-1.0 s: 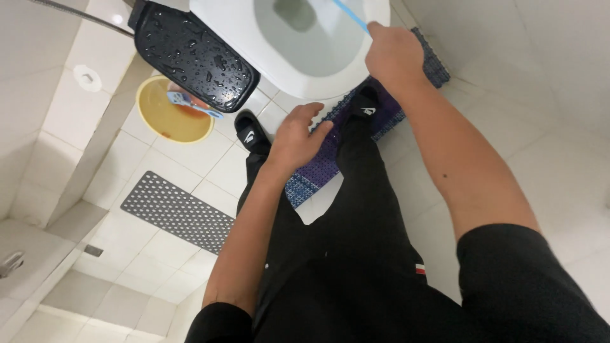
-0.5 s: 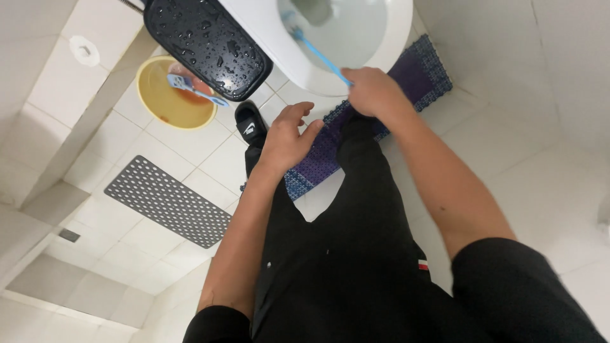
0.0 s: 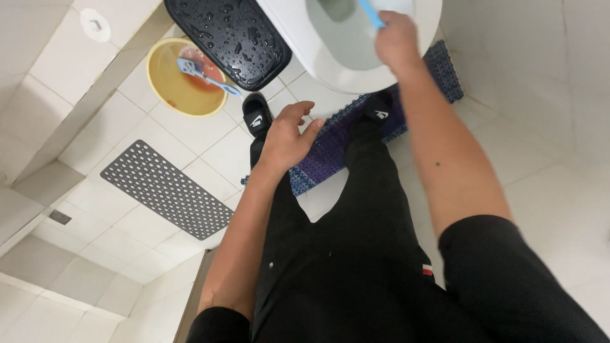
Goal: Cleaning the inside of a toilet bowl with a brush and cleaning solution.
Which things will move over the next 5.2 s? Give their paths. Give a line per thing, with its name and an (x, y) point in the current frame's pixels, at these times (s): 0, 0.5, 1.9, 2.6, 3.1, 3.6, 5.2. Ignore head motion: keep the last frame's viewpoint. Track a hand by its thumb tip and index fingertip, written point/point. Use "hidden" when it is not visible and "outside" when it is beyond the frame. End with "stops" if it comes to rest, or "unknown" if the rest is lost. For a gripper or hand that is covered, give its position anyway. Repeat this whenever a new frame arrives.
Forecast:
blue-handled toilet brush: (370, 12) (355, 61) (355, 36) (350, 66) (385, 110) (383, 107) (75, 27)
left hand: (322, 121)/(311, 104) (324, 123)/(316, 104) (327, 127)/(320, 109) (340, 140)/(331, 121) (358, 138)/(348, 122) (344, 162)/(330, 141) (225, 108)/(218, 89)
right hand: (385, 32)/(380, 13) (376, 102)/(370, 87) (365, 77)/(361, 65) (341, 102)/(339, 87) (345, 124)/(338, 119) (378, 110)/(374, 100) (254, 108)/(253, 90)

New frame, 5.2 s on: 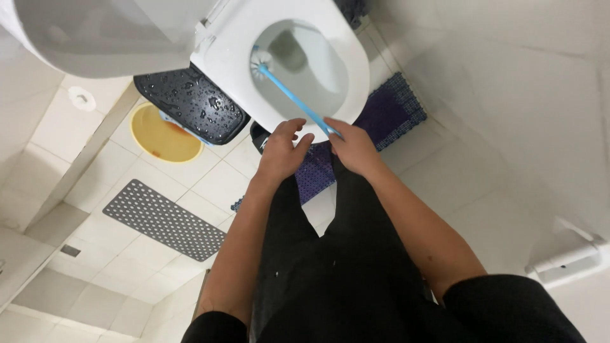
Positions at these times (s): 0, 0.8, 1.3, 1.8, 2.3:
blue-handled toilet brush: (291, 95) outside outside (334, 29) (305, 67)
left hand: (311, 136)/(303, 121) (316, 119)/(306, 108) (314, 109)/(303, 99) (319, 96)/(309, 83) (433, 139)/(424, 94)
right hand: (332, 135)/(327, 119) outside unknown

